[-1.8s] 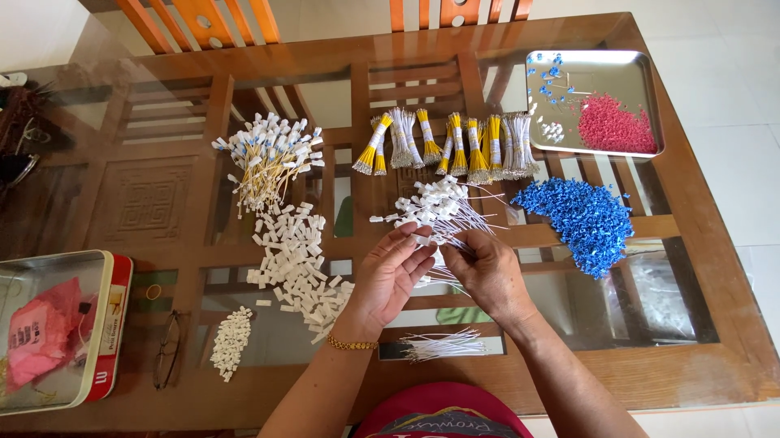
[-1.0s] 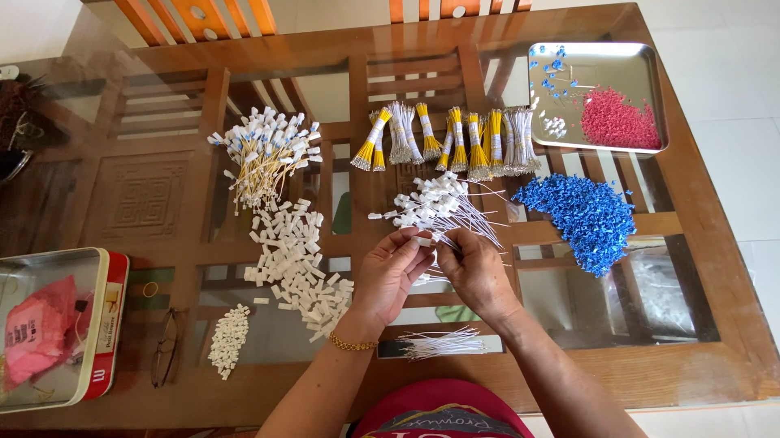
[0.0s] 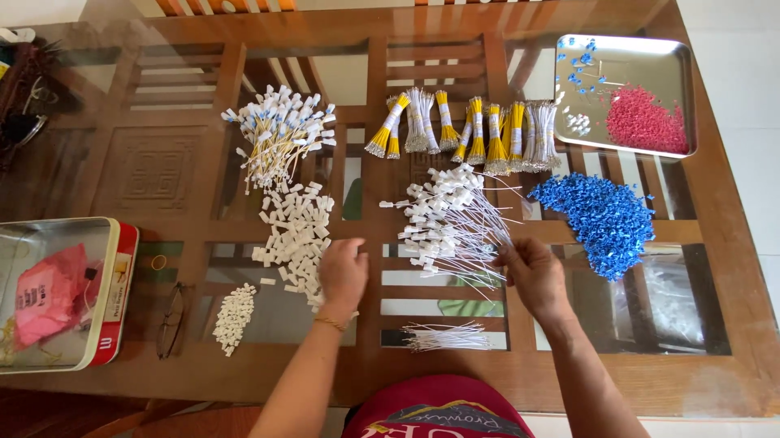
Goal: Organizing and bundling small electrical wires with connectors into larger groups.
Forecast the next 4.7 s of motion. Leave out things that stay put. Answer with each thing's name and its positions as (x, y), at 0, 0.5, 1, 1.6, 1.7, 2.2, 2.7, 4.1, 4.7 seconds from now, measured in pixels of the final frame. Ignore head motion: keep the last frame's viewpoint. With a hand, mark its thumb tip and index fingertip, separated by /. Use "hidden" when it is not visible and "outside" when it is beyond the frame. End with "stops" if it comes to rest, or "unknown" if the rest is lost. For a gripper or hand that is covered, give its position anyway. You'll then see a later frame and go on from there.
bunch of white wires: (506, 249) (483, 255) (483, 261) (481, 249) (482, 248) (473, 246) (481, 247) (465, 248) (480, 241)
white plastic connector: hidden hidden (367, 275) (443, 245) (442, 244) (447, 251) (439, 242) stops
left hand: (365, 256)/(363, 243) (344, 268)/(350, 262) (366, 274)/(366, 271) (444, 255)/(445, 244) (441, 248)/(444, 238) (444, 246)/(447, 249) (429, 242)/(435, 231) (446, 254)/(445, 238) (441, 253)/(441, 241)
right hand: (499, 250)/(500, 249) (466, 256)/(467, 261) (463, 263)/(467, 263) (462, 260)/(466, 258) (462, 261)/(465, 256) (446, 260)/(455, 252) (463, 257)/(465, 259) (454, 261)/(457, 262) (467, 240)/(467, 243)

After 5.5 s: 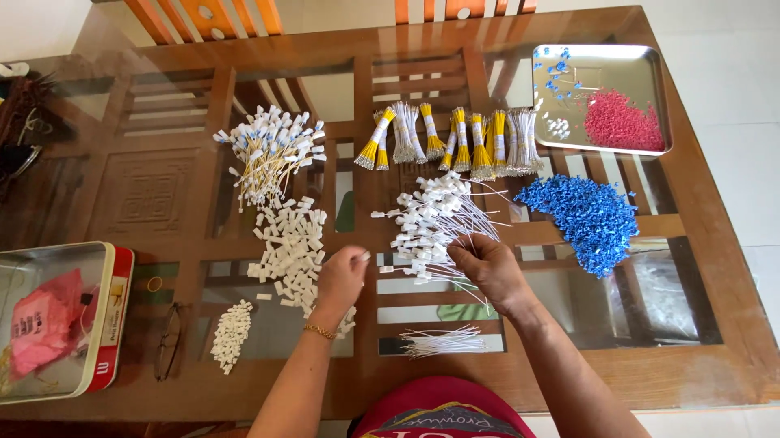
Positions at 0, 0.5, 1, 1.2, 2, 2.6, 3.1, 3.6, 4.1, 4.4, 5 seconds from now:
bunch of white wires: (468, 247) (464, 247) (466, 248) (468, 247) (457, 252) (457, 253) (454, 258) (453, 269) (459, 253) stops
white plastic connector: (364, 257) (437, 252) (434, 250) (429, 245) (427, 254) (424, 256) hidden hidden hidden hidden hidden
white plastic connector: hidden hidden hidden hidden hidden hidden hidden hidden (373, 266) (426, 252) (427, 253)
left hand: (367, 262)/(365, 258) (433, 253)/(439, 249) (431, 246)/(438, 245) (419, 239)/(431, 242) (418, 242)/(424, 250) (420, 249)/(421, 256) (393, 223)/(415, 217) (381, 269)/(376, 255) (374, 271)/(370, 268) (418, 253)/(424, 244) (414, 251)/(424, 243)
right hand: (449, 253)/(450, 249) (443, 260)/(446, 256) (445, 259)/(448, 256) (449, 261)/(451, 254) (445, 266)/(446, 261) (450, 258)/(448, 262) (451, 264)/(446, 263) (448, 280)/(446, 277) (447, 267)/(446, 269) (442, 263)/(445, 259) (443, 262)/(443, 260)

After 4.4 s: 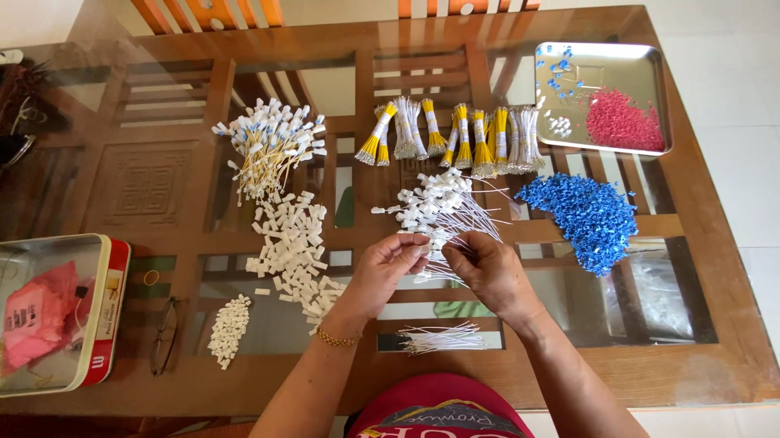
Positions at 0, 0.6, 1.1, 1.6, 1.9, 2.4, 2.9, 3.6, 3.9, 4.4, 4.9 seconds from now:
white plastic connector: hidden hidden hidden hidden hidden (400, 236) (431, 242) (431, 236) (421, 236) (432, 240) (427, 241)
left hand: (419, 248)/(426, 238) (416, 245)/(426, 238) (417, 253)/(422, 245) (346, 273)/(344, 267) (357, 294)/(351, 279) (403, 245)/(405, 232) (426, 241)/(430, 238) (423, 237)/(431, 227) (408, 228)/(414, 225) (421, 233)/(422, 238) (422, 233)/(419, 239)

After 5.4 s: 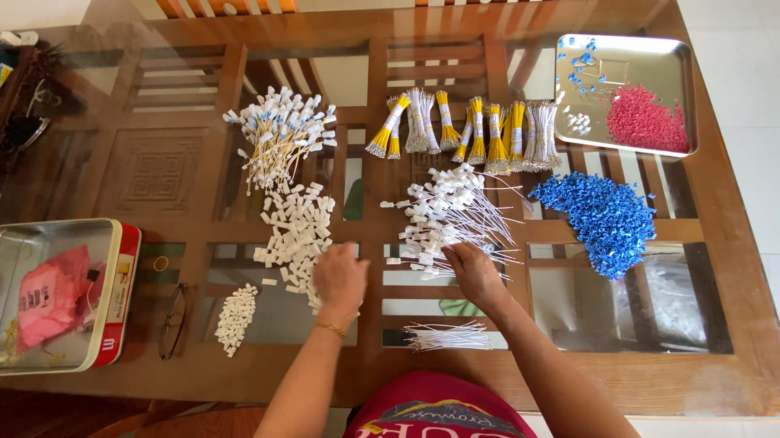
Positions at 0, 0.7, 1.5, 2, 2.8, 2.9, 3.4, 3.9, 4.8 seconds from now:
bunch of white wires: (451, 251) (465, 241) (473, 242) (468, 242) (448, 245) (443, 244) (460, 246) stops
white plastic connector: hidden (416, 239) (443, 238) (445, 242) (436, 242) (430, 241) hidden hidden hidden
left hand: (368, 261)/(354, 254) (418, 247)/(421, 235) (435, 234)/(444, 228) (435, 237)/(442, 236) (430, 242)/(431, 243) (426, 245)/(425, 241) (331, 277)/(325, 278) (428, 248)/(428, 239) (432, 241)/(433, 234)
right hand: (444, 254)/(448, 261) (458, 251)/(458, 245) (461, 255)/(463, 251) (456, 258)/(460, 251) (441, 258)/(443, 250) (439, 255)/(441, 252) (458, 258)/(452, 239) (455, 248)/(454, 245) (463, 249)/(460, 252)

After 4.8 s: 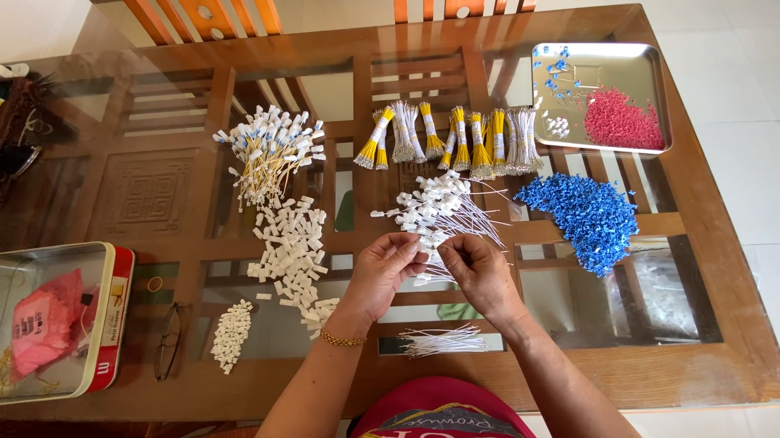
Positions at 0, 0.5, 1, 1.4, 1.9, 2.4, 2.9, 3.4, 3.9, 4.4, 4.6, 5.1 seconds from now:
bunch of white wires: (442, 246) (438, 248) (437, 246) (424, 246) hidden hidden hidden hidden hidden hidden hidden hidden
small bunch of white wires: hidden hidden hidden hidden (424, 318) (428, 292) (442, 268) (441, 260) (448, 257) (454, 253) (459, 252) (468, 251)
white plastic connector: hidden hidden hidden hidden hidden hidden (371, 281) (420, 251) (427, 252) (435, 258) (426, 249) (431, 250)
left hand: (414, 245)/(415, 239) (417, 247)/(416, 240) (417, 249)/(418, 244) (409, 247)/(405, 238) (348, 315)/(327, 281) (361, 289)/(343, 266) (372, 289)/(367, 287) (419, 259)/(422, 248) (427, 256)/(431, 252) (431, 259)/(437, 255) (426, 254)/(429, 241) (424, 255)/(429, 236)
right hand: (444, 252)/(442, 255) (437, 255)/(439, 257) (434, 259)/(435, 259) (425, 254)/(426, 254) (425, 330)/(428, 304) (437, 300)/(442, 296) (444, 275)/(445, 268) (436, 272)/(444, 265) (442, 270)/(444, 264) (440, 265)/(444, 260) (444, 264)/(446, 260) (453, 261)/(454, 263)

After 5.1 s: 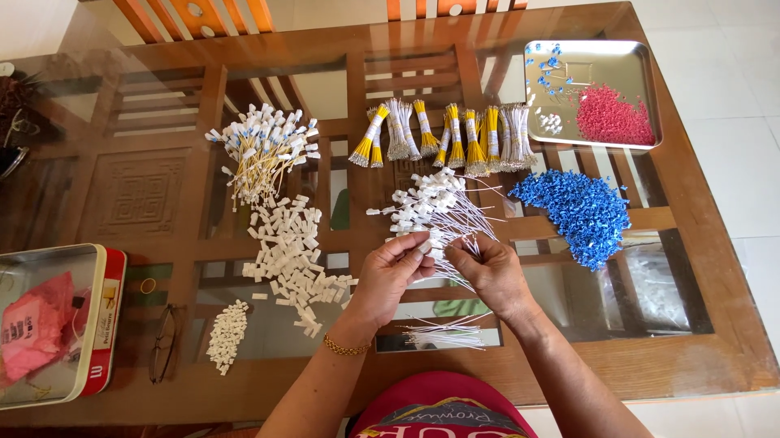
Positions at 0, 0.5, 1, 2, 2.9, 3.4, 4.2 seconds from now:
small bunch of white wires: (464, 246) (460, 243) (457, 245) (449, 248) (495, 232) (487, 242) (453, 232)
white plastic connector: hidden hidden hidden hidden hidden (380, 264) (408, 252)
left hand: (421, 251)/(425, 232) (415, 246)/(422, 225) (414, 241)/(411, 233) (423, 249)/(411, 241) (367, 277)/(365, 262) (380, 261)/(376, 255) (406, 258)/(406, 244)
right hand: (450, 257)/(451, 259) (447, 254)/(448, 259) (444, 260)/(447, 260) (437, 258)/(442, 264) (484, 237)/(476, 227) (473, 253)/(479, 252) (446, 240)/(447, 238)

